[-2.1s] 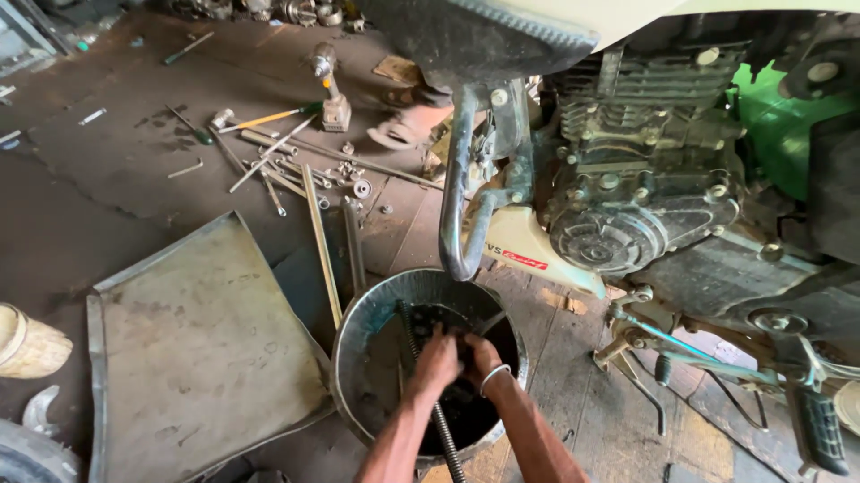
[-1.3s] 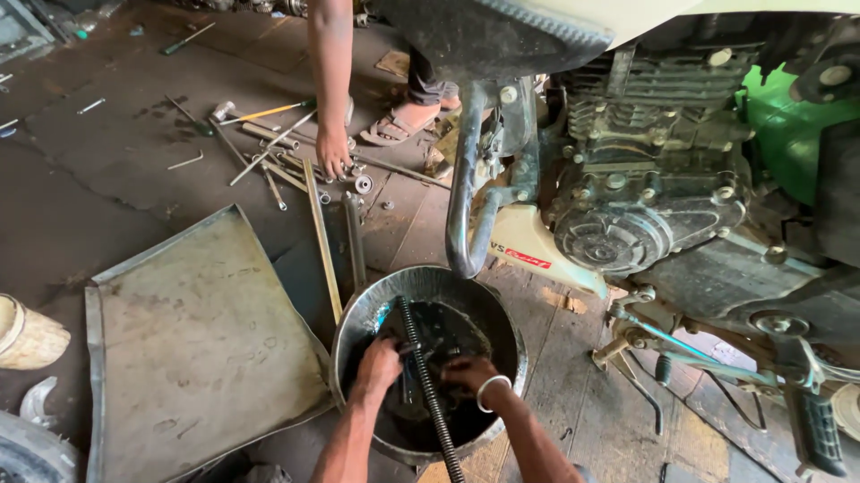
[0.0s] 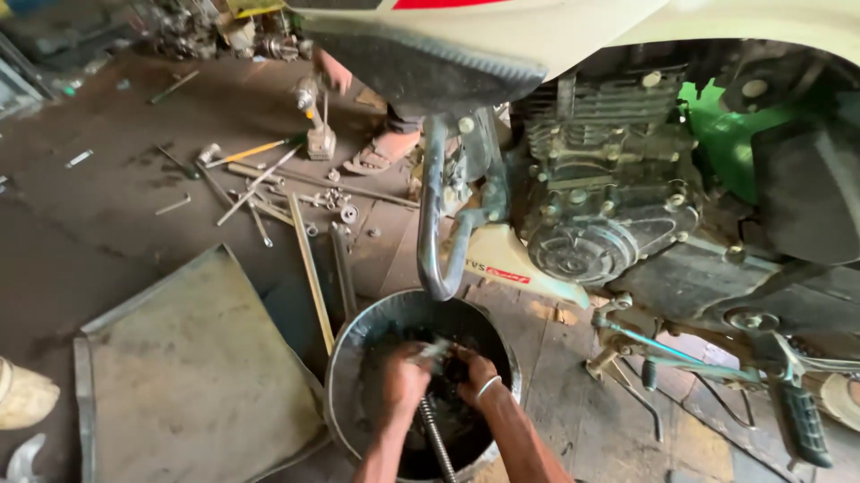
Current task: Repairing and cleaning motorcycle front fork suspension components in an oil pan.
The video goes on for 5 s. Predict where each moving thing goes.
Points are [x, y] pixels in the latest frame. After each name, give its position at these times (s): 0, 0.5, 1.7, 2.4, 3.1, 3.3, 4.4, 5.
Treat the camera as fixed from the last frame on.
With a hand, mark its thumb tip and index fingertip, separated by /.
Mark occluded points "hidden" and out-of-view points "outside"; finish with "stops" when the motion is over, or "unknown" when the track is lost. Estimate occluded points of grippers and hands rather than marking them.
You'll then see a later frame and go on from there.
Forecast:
small cleaning brush: [430, 353] [409, 356] [404, 355] [383, 356] [363, 357] [382, 378] [428, 366] [417, 346]
left hand: [425, 357]/[428, 347] [438, 364]/[429, 367] [426, 357]/[419, 355] [436, 375]/[444, 364] [394, 357]/[386, 346] [386, 376]/[379, 373] [429, 371]/[438, 362] [440, 361]/[433, 359]
right hand: [458, 346]/[449, 342] [450, 342]/[437, 335] [455, 348]/[441, 352] [449, 350]/[444, 355] [450, 359]/[446, 348] [454, 356]/[454, 353] [453, 344]/[445, 348] [445, 346]/[430, 334]

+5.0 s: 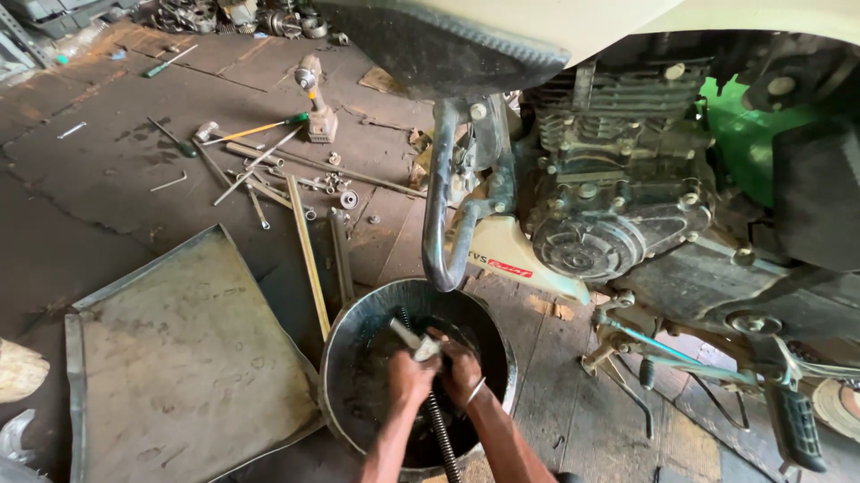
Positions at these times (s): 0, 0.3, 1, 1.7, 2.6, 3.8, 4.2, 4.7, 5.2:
small cleaning brush: [415, 341] [404, 353] [383, 376] [440, 347] [391, 364] [397, 382] [394, 370] stops
left hand: [438, 356]/[431, 354] [429, 362]/[438, 349] [383, 383]/[375, 377] [449, 356]/[444, 348] [382, 365]/[380, 348] [403, 390]/[391, 384] stops
right hand: [443, 341]/[428, 329] [443, 348]/[436, 355] [453, 344]/[438, 342] [451, 329]/[438, 327] [441, 395]/[422, 361] [449, 373]/[440, 351] [452, 380]/[437, 359] [442, 379]/[440, 372] [446, 379]/[435, 358]

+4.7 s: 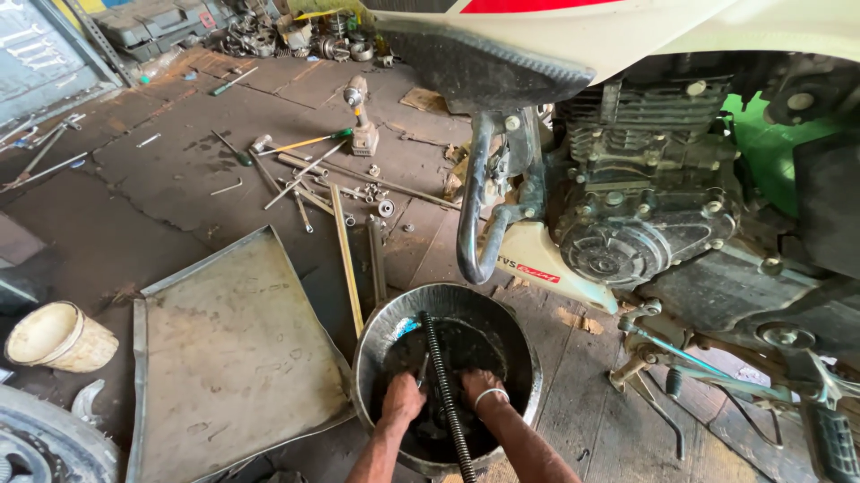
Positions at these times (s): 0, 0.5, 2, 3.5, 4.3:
small cleaning brush: [422, 372] [423, 371] [414, 359] [412, 362] [403, 350]
left hand: [425, 392]/[415, 383] [424, 393]/[413, 383] [420, 359]/[412, 366] [418, 375]/[406, 377] [404, 381]/[394, 376]
right hand: [468, 384]/[466, 378] [472, 384]/[461, 363] [470, 361]/[464, 359] [480, 353]/[467, 358] [451, 386]/[454, 357]

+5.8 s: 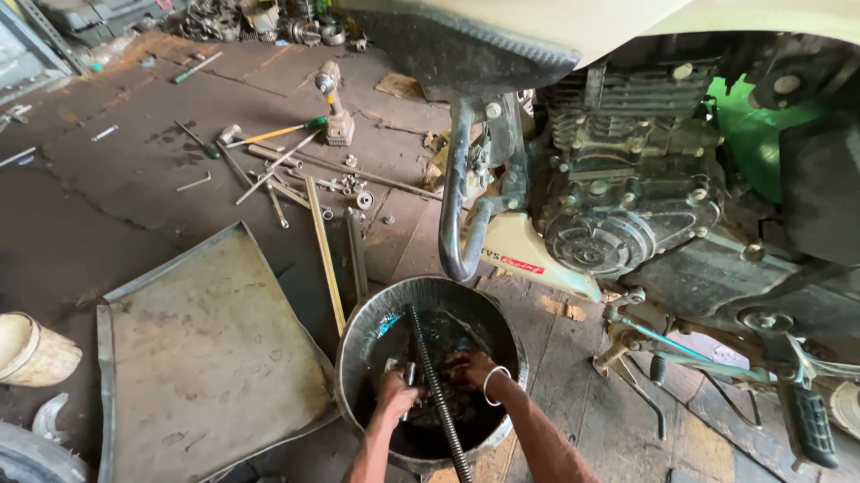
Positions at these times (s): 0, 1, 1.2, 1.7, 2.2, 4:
long coil fork spring: [435, 392] [432, 393] [429, 393] [427, 381] [427, 361] [438, 325]
left hand: [424, 391]/[419, 387] [426, 372]/[426, 366] [433, 332]/[433, 326] [435, 349]/[430, 343] [437, 362]/[429, 355] unknown
right hand: [453, 375]/[444, 363] [453, 375]/[451, 364] [448, 344]/[445, 334] [447, 349]/[444, 343] [472, 354]/[474, 345] outside

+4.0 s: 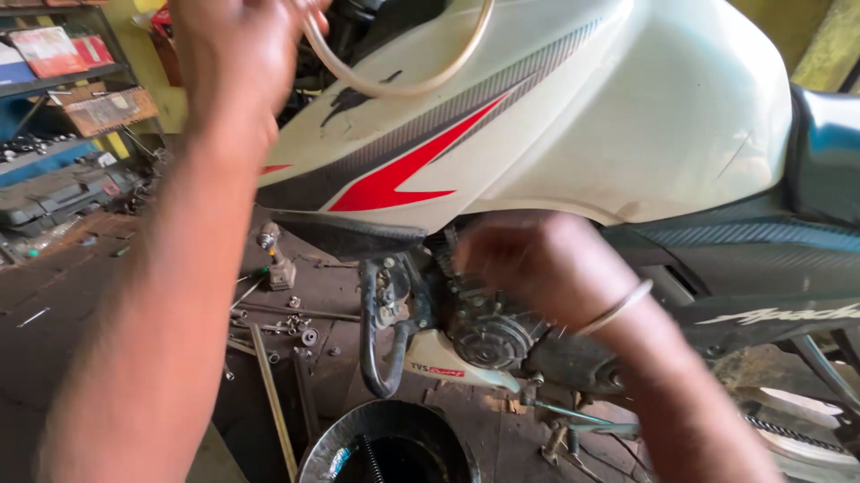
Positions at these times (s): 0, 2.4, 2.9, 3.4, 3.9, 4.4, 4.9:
clear yellowish fuel hose: [403, 90] hidden hidden [493, 182] [497, 222] [497, 245] [466, 263]

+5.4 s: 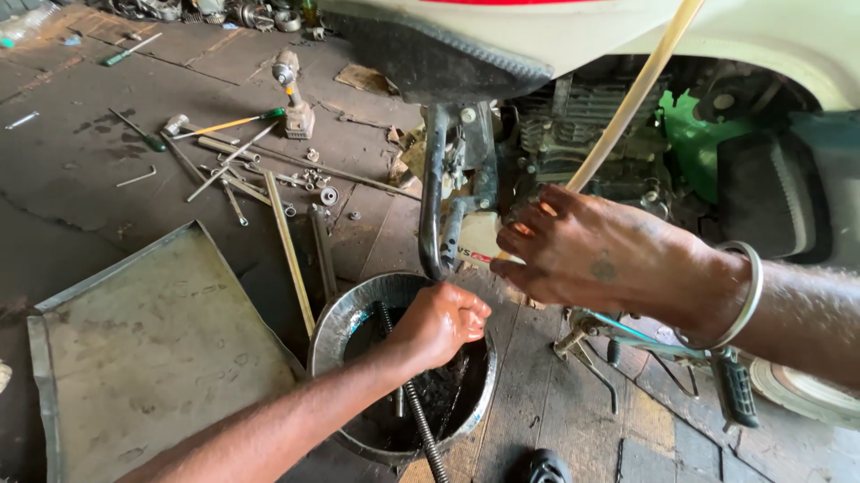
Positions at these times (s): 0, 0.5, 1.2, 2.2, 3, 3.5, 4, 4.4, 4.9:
long coil fork spring: [411, 396] [411, 389] [413, 355] [412, 326] [411, 319] [414, 314] [414, 309] [416, 306] [411, 289]
clear yellowish fuel hose: [632, 102] [632, 99] [636, 87] [698, 32] [696, 38] [688, 32] [688, 44] [680, 45] [670, 44]
left hand: [482, 320]/[484, 320] [420, 451]/[433, 431] [411, 341]/[414, 325] [448, 270]/[433, 232] [445, 267]/[429, 233] [434, 264]/[422, 231] [430, 264]/[421, 235] [421, 253]/[421, 223] [414, 243]/[424, 196]
right hand: [544, 253]/[512, 244] [532, 246]/[509, 239] [527, 252]/[484, 255] [486, 217]/[457, 217] [479, 228]/[466, 222] [466, 222]/[461, 222] [465, 220]/[451, 224] [456, 213]/[455, 216] [454, 216]/[456, 216]

